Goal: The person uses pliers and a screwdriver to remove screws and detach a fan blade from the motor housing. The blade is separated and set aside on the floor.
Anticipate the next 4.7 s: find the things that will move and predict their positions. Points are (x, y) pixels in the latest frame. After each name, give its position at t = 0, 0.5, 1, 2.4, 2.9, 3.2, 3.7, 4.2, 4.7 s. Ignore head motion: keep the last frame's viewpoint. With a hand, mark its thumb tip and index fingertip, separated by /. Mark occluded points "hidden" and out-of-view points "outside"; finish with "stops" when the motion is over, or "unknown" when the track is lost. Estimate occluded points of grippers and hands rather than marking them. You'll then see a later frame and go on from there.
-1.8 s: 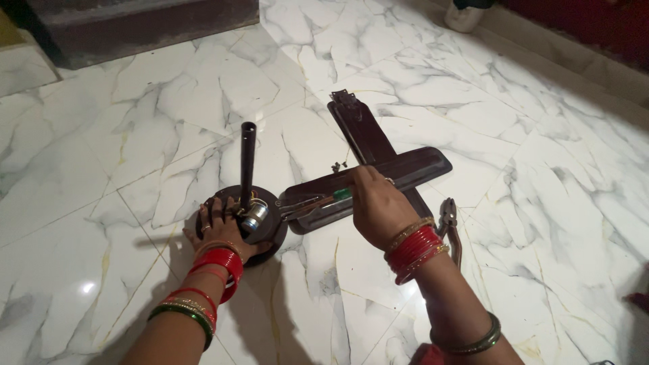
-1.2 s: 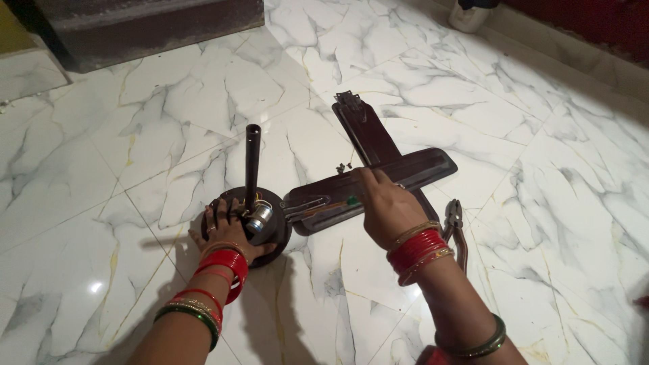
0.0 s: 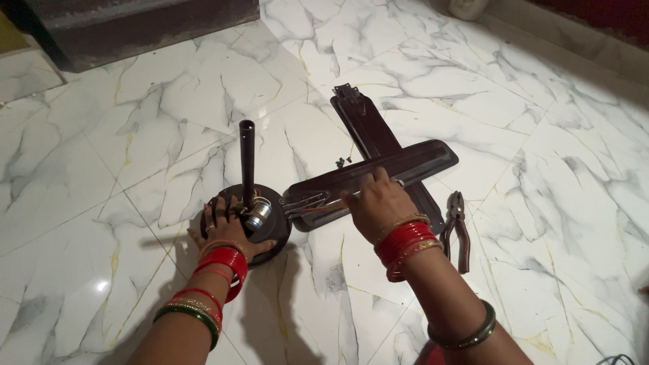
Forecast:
green-handled screwdriver: (331, 205) (328, 203) (319, 198) (307, 207) (307, 209) (312, 212) (309, 202) (339, 193) (354, 232)
left hand: (274, 249)/(235, 198) (278, 247)/(235, 197) (277, 248)/(236, 197) (276, 251)/(236, 199) (276, 253)/(236, 200) (276, 253)/(236, 200) (276, 254)/(238, 203) (276, 253)/(236, 204) (275, 253)/(239, 213)
right hand: (345, 193)/(367, 198) (354, 191)/(359, 194) (335, 190)/(330, 177) (321, 214)/(324, 209) (329, 214)/(317, 197) (318, 216)/(317, 196) (315, 198)/(313, 187) (345, 174)/(349, 160) (393, 200)/(395, 205)

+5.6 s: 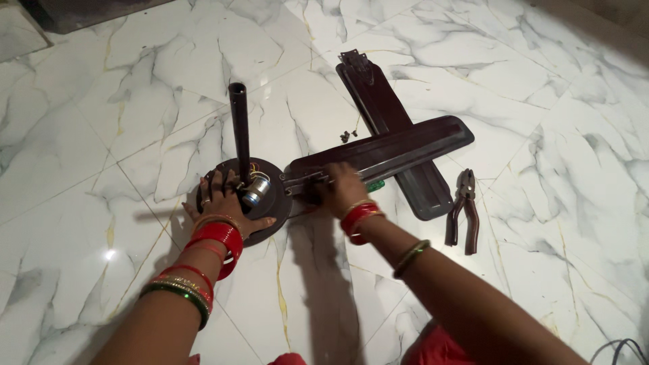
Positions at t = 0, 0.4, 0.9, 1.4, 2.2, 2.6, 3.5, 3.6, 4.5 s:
right hand: (320, 186)/(325, 167) (290, 199)/(286, 181) (291, 192)/(287, 181) (288, 190)/(287, 179) (290, 198)/(287, 180) (285, 191)/(289, 177) (290, 191)/(290, 180) (289, 191)/(288, 180) (294, 197)/(292, 184)

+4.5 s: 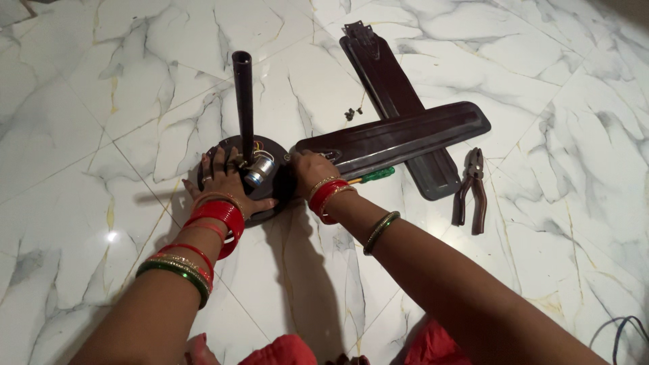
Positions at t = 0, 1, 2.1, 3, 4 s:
dark brown fan blade: (390, 143) (367, 115) (377, 122) (364, 122) (397, 150)
round fan motor housing with rod: (247, 179) (245, 179) (246, 179) (231, 180) (247, 182)
left hand: (274, 208)/(234, 148) (282, 199)/(222, 153) (282, 201)/(227, 150) (265, 200)/(211, 147) (269, 211)/(236, 150)
right hand: (299, 176)/(297, 162) (335, 188)/(335, 182) (296, 194)/(297, 180) (295, 188)/(288, 175) (338, 162)/(343, 150)

